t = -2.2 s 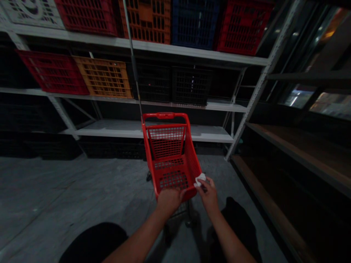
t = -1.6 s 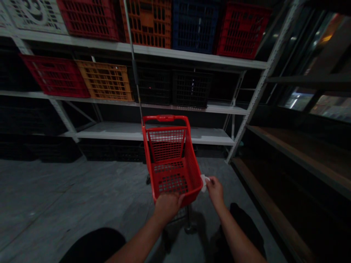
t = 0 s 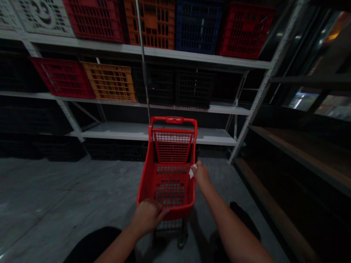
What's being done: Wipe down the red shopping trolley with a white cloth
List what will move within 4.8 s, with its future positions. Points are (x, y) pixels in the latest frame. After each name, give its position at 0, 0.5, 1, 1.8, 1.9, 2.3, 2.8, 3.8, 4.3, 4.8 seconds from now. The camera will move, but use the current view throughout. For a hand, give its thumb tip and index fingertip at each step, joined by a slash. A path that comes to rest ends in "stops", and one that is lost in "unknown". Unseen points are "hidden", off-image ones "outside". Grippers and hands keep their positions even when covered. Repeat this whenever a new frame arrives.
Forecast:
white cloth: (192, 171) (184, 196) (187, 189) (184, 192) (184, 185) (178, 193) (193, 161) (195, 159) stops
left hand: (168, 208)/(160, 214) (186, 208)/(180, 209) (191, 204)/(186, 204) (184, 211)/(179, 212) (182, 211)/(177, 213) (175, 212)/(170, 215) (163, 213)/(156, 218) (171, 187)/(168, 188) (163, 185)/(160, 185) (148, 184)/(145, 189)
right hand: (193, 168)/(195, 167) (185, 191)/(188, 197) (188, 179)/(191, 180) (185, 191)/(182, 193) (187, 183)/(184, 186) (179, 193)/(176, 196) (195, 160)/(194, 159) unknown

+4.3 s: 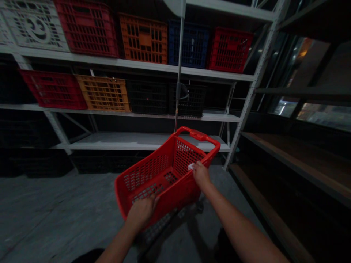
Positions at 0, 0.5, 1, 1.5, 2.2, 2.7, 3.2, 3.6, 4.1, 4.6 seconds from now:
red shopping trolley: (167, 181) (163, 184) (161, 182) (160, 181) (160, 181) stops
white cloth: (191, 167) (193, 168) (195, 169) (199, 170) (215, 163) (192, 171) (201, 169) (210, 168) (198, 175) (199, 160)
left hand: (158, 197)/(155, 198) (143, 198)/(139, 203) (185, 175)/(179, 179) (185, 175)/(178, 180) (181, 178)/(174, 181) (181, 178)/(173, 182) (175, 180)/(168, 182) (169, 180)/(163, 184) (185, 170)/(183, 173) (184, 172)/(181, 176)

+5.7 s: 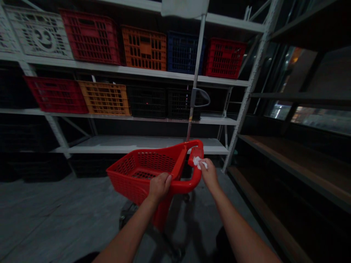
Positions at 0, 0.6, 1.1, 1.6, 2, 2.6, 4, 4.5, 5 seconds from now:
red shopping trolley: (157, 180) (159, 178) (159, 177) (158, 177) (157, 176) (157, 175) (167, 175) (168, 173) (165, 174)
white cloth: (199, 162) (203, 162) (198, 156) (194, 155) (178, 168) (177, 173) (182, 174) (182, 176) (198, 165)
left hand: (170, 176)/(170, 181) (158, 178)/(160, 181) (188, 188)/(178, 188) (185, 189)/(175, 190) (185, 189)/(176, 190) (182, 189)/(174, 188) (156, 189)/(156, 182) (174, 169)/(169, 169) (173, 173)/(163, 163)
right hand: (201, 164)/(199, 165) (205, 163)/(203, 163) (200, 157)/(198, 158) (196, 157)/(194, 157) (180, 164)/(178, 166) (176, 174)/(174, 176) (187, 186)/(180, 178) (180, 184)/(178, 178) (202, 168)/(198, 165)

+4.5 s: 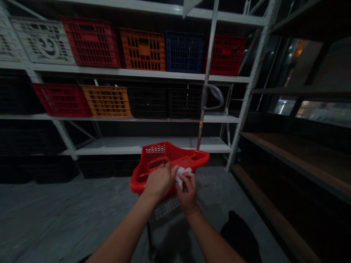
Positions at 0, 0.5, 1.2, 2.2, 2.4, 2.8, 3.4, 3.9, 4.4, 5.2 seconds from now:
red shopping trolley: (169, 172) (165, 173) (163, 173) (164, 173) (162, 173) (163, 173) (163, 174) (161, 174) (160, 174) (160, 177)
white cloth: (183, 175) (199, 163) (185, 159) (189, 170) (188, 172) (198, 168) (189, 165) (189, 166) (189, 161) (193, 177)
left hand: (175, 168)/(170, 168) (174, 172)/(164, 162) (171, 174)/(162, 163) (168, 175)/(160, 163) (164, 177)/(156, 164) (164, 178)/(156, 164) (164, 177)/(155, 164) (152, 180)/(148, 164) (182, 177)/(181, 173) (183, 181)/(178, 186)
right hand: (180, 183)/(179, 176) (202, 167)/(199, 163) (188, 159)/(186, 160) (183, 181)/(183, 171) (190, 180)/(185, 173) (201, 172)/(199, 169) (190, 163)/(189, 166) (193, 165)/(192, 168) (195, 166)/(190, 164) (194, 182)/(193, 180)

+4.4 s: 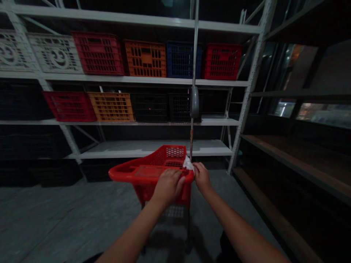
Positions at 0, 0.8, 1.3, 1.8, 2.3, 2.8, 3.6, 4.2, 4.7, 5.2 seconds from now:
red shopping trolley: (161, 176) (161, 179) (164, 180) (172, 180) (176, 179) (175, 183) (172, 187) (173, 182) (172, 181) (171, 185)
white cloth: (189, 164) (193, 179) (184, 172) (186, 171) (171, 178) (170, 182) (157, 163) (150, 153) (148, 164) (146, 179)
left hand: (182, 179)/(181, 175) (183, 182)/(178, 188) (172, 184)/(168, 190) (156, 181)/(159, 180) (166, 179)/(157, 184) (160, 182)/(149, 188) (143, 187)/(133, 192) (141, 188)/(131, 195) (140, 189)/(132, 195) (141, 184)/(133, 189)
right hand: (195, 168)/(190, 166) (194, 184)/(193, 182) (191, 174)/(184, 173) (190, 173)/(185, 171) (175, 180)/(171, 182) (172, 183)/(169, 187) unknown

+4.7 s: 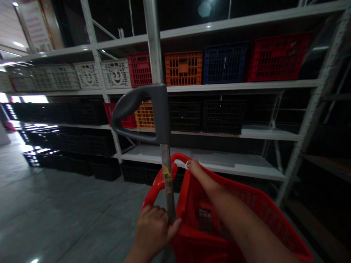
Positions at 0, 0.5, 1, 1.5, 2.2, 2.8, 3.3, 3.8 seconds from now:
red shopping trolley: (217, 216) (215, 223) (218, 225) (220, 222) (216, 218) (224, 225) (223, 223) (218, 220)
white cloth: (182, 179) (182, 201) (240, 227) (217, 214) (265, 237) (207, 208) (245, 226) (283, 236)
left hand: (177, 218)/(167, 222) (178, 210)/(168, 213) (176, 200)/(164, 203) (180, 198)/(170, 199) (173, 193)/(166, 194) (179, 199)/(171, 198) (179, 199)/(171, 198) (177, 194)/(169, 196)

